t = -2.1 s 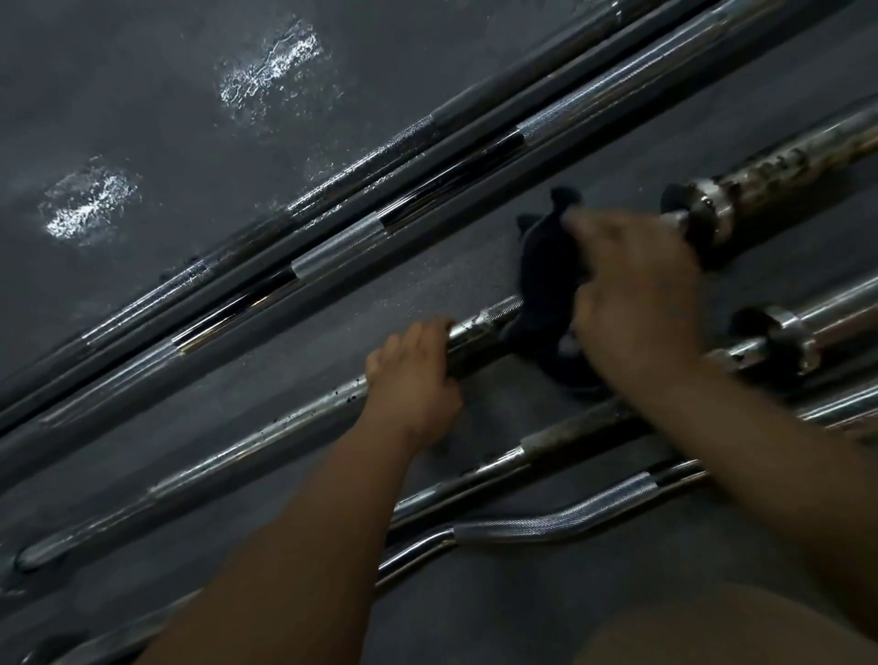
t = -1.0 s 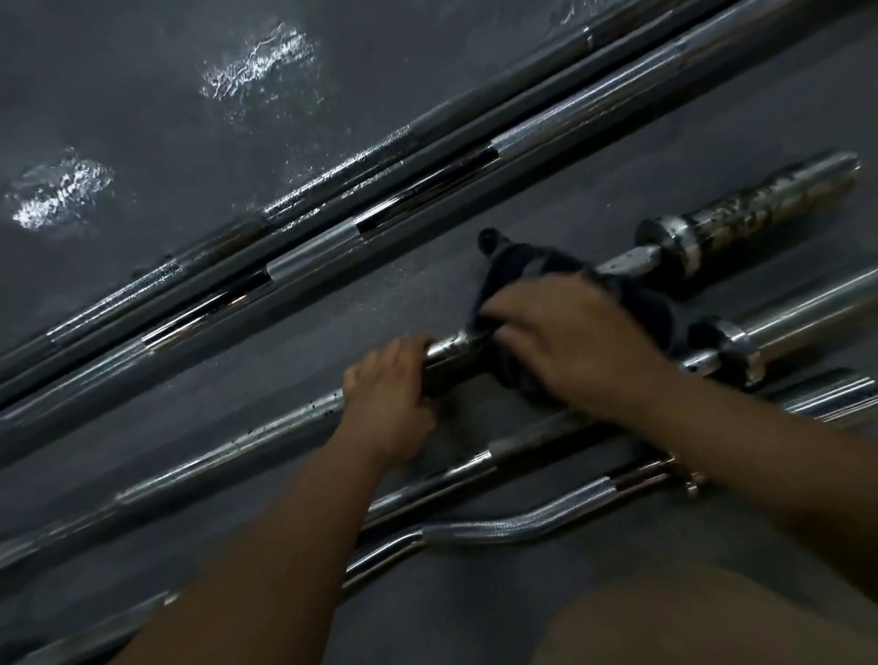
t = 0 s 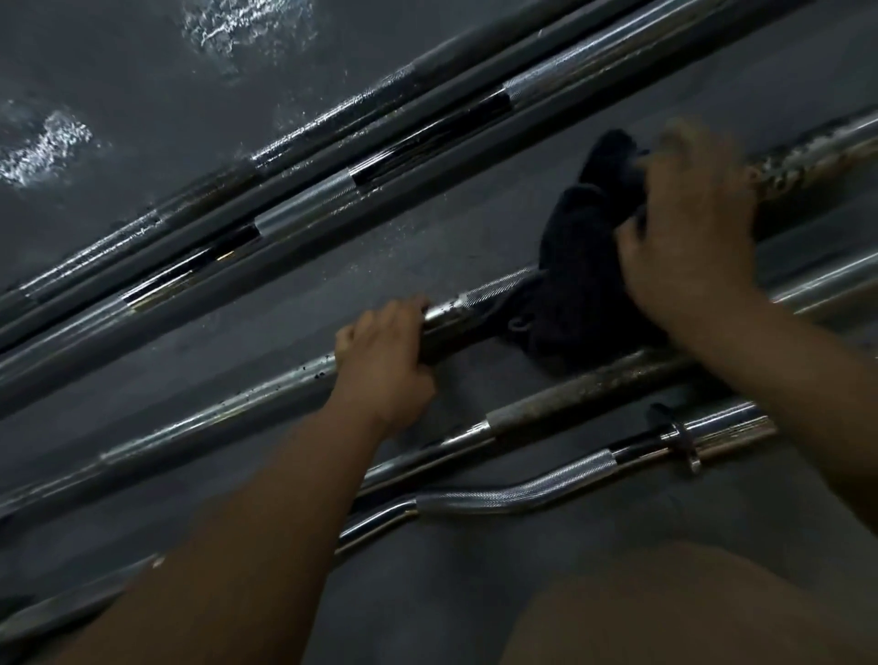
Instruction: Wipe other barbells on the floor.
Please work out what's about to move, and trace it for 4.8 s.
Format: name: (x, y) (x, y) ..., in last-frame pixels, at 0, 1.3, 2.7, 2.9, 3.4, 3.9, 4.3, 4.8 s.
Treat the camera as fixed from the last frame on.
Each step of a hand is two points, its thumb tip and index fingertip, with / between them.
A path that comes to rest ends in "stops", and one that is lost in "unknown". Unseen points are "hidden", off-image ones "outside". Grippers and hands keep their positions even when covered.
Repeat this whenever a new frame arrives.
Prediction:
dark navy cloth: (587, 267) (553, 289) (517, 228) (572, 235) (524, 264) (493, 305) (507, 289) (473, 361)
short straight barbell with worn, black-speckled chrome: (268, 392) (276, 400) (255, 339) (250, 349) (262, 378) (280, 379) (281, 383) (275, 395)
left hand: (417, 363)/(424, 295) (424, 381)/(436, 308) (384, 321)/(367, 281) (392, 330)/(375, 277) (415, 386)/(387, 293) (395, 378)/(354, 320) (388, 399)/(357, 318) (381, 401)/(360, 324)
right hand: (625, 224)/(638, 167) (524, 290)/(555, 246) (460, 263)/(431, 243) (590, 203)/(576, 154) (536, 270)/(530, 222) (455, 336)/(431, 293) (507, 301)/(496, 253) (435, 404)/(417, 394)

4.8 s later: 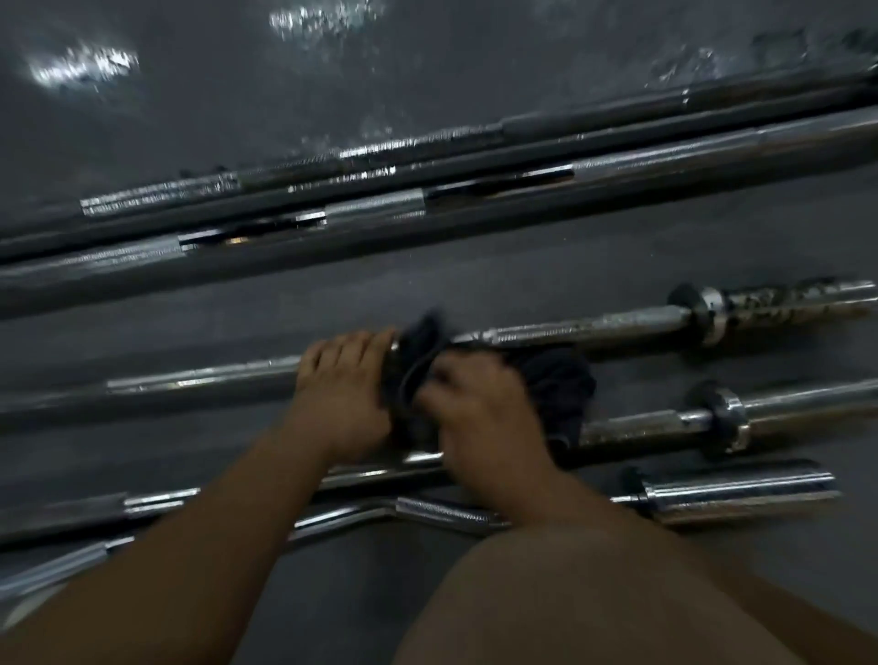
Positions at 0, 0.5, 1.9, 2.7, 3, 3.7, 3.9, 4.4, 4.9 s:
dark navy cloth: (487, 384) (526, 359) (556, 314) (449, 311) (387, 323) (399, 330) (381, 320) (414, 323) (323, 325)
short straight barbell with worn, black-speckled chrome: (299, 366) (294, 365) (285, 334) (326, 335) (328, 324) (322, 328) (310, 333) (319, 331) (299, 325)
left hand: (395, 398)/(389, 324) (384, 408)/(391, 325) (396, 337)/(380, 317) (365, 350)/(388, 315) (339, 352)/(352, 335) (318, 348)/(318, 333) (302, 346)/(301, 320) (298, 358)/(285, 344) (276, 360)/(285, 343)
right hand: (443, 414)/(428, 400) (555, 380)/(542, 336) (575, 310)/(592, 252) (456, 323)/(457, 271) (347, 343)/(345, 295) (375, 334)/(389, 286) (405, 339)/(408, 283) (402, 337)/(421, 287) (298, 367)/(290, 314)

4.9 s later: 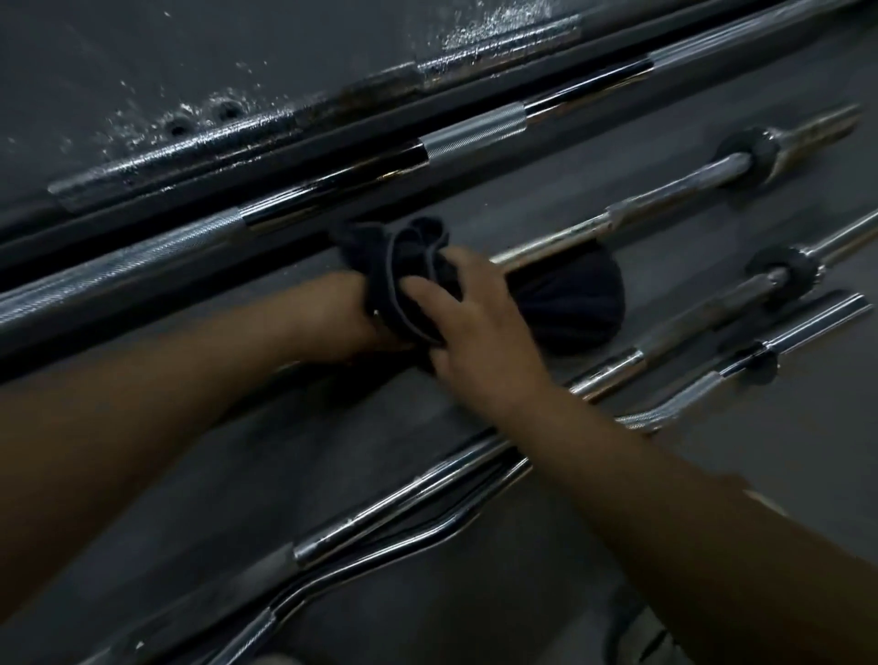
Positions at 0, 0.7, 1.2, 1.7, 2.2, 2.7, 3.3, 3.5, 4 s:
dark navy cloth: (460, 285) (594, 225) (554, 262) (556, 225) (546, 234) (380, 313) (524, 257) (393, 298) (438, 293)
short straight barbell with worn, black-speckled chrome: (418, 295) (427, 293) (420, 295) (426, 287) (412, 302) (418, 294) (458, 288) (441, 278) (459, 281)
left hand: (417, 339)/(395, 322) (414, 341)/(377, 317) (403, 320)/(388, 315) (383, 331)/(370, 312) (390, 325)/(372, 308) (400, 339)/(384, 334) (387, 336)/(366, 320) (376, 333)/(366, 326) (351, 339)/(349, 322)
right hand: (442, 340)/(409, 285) (549, 263)/(621, 219) (550, 288)/(577, 231) (544, 261)/(569, 201) (512, 285)/(526, 221) (412, 374)/(385, 297) (526, 288)/(544, 212) (415, 363)/(395, 280) (469, 347)/(454, 262)

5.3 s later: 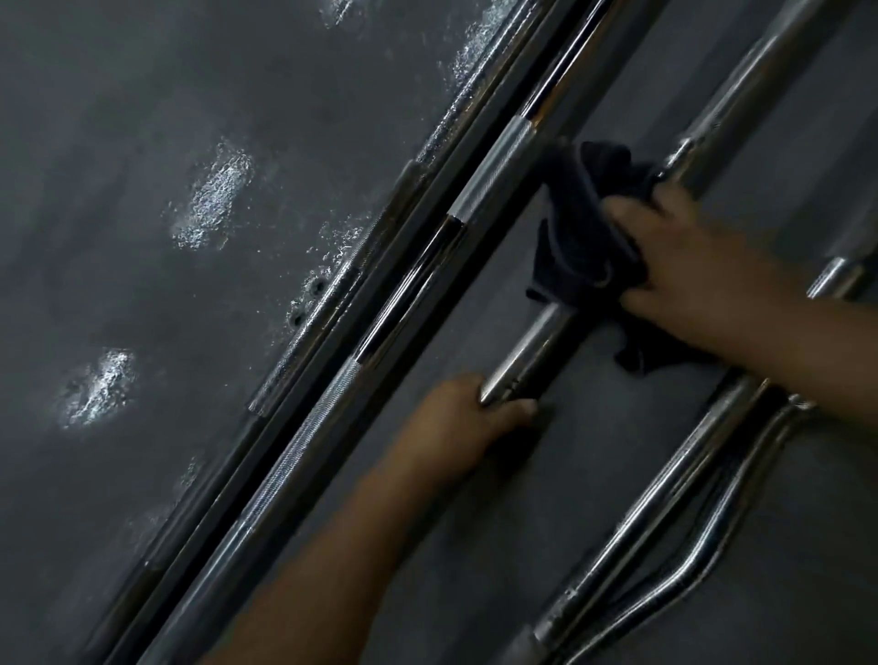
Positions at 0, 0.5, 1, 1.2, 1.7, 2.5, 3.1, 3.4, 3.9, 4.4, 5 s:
dark navy cloth: (597, 247) (525, 300) (511, 363) (545, 277) (561, 264) (615, 266) (595, 323) (591, 293) (523, 379) (590, 371) (648, 266)
short straight barbell with worn, black-speckled chrome: (556, 318) (550, 304) (556, 310) (546, 308) (561, 298) (568, 378) (565, 377) (530, 357) (554, 367) (548, 377) (546, 371)
left hand: (530, 398)/(492, 407) (501, 392)/(479, 394) (511, 406)/(504, 399) (510, 395)/(487, 368) (493, 384)/(471, 366) (545, 504)/(466, 467) (539, 490)/(482, 448) (496, 463)/(461, 422) (544, 485)/(448, 434) (560, 481)/(459, 433) (547, 476)/(457, 416)
right hand: (614, 295)/(595, 201) (559, 387)/(507, 309) (566, 405)/(498, 345) (584, 321)/(552, 223) (575, 333)/(537, 262) (677, 312)/(613, 249) (613, 375)/(573, 330) (653, 282)/(571, 267) (594, 400)/(494, 361) (604, 392)/(518, 373) (685, 261)/(628, 240)

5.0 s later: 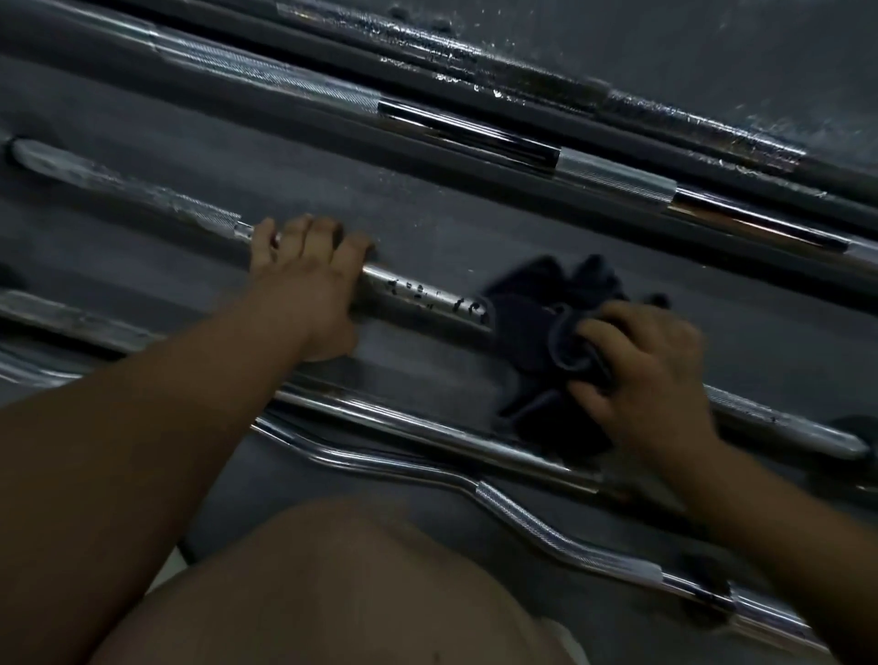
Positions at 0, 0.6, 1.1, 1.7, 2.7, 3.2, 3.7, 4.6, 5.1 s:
dark navy cloth: (560, 350) (551, 336) (582, 351) (529, 292) (489, 291) (507, 283) (507, 279) (515, 285) (503, 282)
short straight barbell with worn, black-speckled chrome: (439, 300) (448, 281) (447, 282) (447, 260) (450, 272) (456, 269) (449, 272) (460, 258) (454, 268)
left hand: (348, 331)/(367, 232) (358, 295)/(383, 215) (353, 294)/(364, 248) (369, 255)/(376, 227) (394, 258)/(378, 238) (387, 265)/(387, 246) (406, 263)/(405, 246) (423, 263)/(419, 245) (412, 274)/(412, 250)
right hand: (571, 375)/(578, 326) (518, 335)/(540, 294) (568, 366)/(591, 309) (473, 305)/(489, 259) (448, 302)/(458, 257) (451, 292)/(466, 248) (441, 300)/(456, 267) (461, 312)/(489, 262) (456, 326)/(474, 267)

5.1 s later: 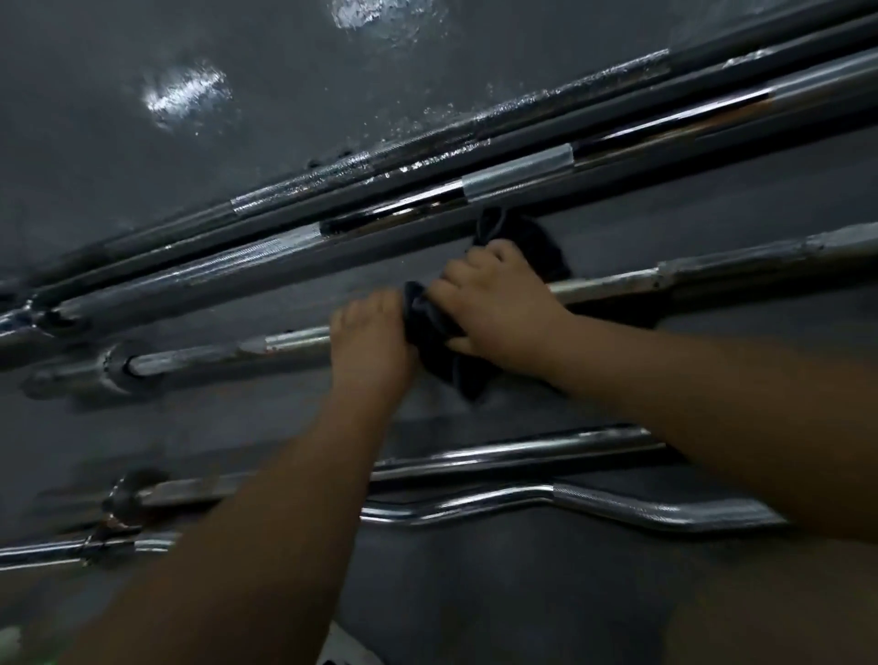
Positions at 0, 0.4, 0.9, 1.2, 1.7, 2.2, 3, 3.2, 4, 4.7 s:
dark navy cloth: (480, 302) (570, 303) (629, 284) (754, 271) (787, 264) (689, 261) (563, 274) (500, 286) (566, 298) (497, 298)
left hand: (407, 335)/(401, 316) (452, 336)/(445, 318) (545, 320)/(537, 300) (575, 324)/(570, 303) (594, 313)/(580, 297) (562, 289)/(555, 269) (448, 323)/(442, 308) (447, 319)/(433, 300) (448, 336)/(439, 322) (446, 325)/(440, 314)
right hand: (462, 357)/(451, 304) (542, 339)/(535, 287) (606, 320)/(584, 270) (772, 299)/(775, 238) (674, 286)/(665, 271) (584, 294)/(581, 258) (583, 286)/(621, 243) (477, 323)/(459, 248) (586, 321)/(597, 272) (502, 356)/(470, 272)

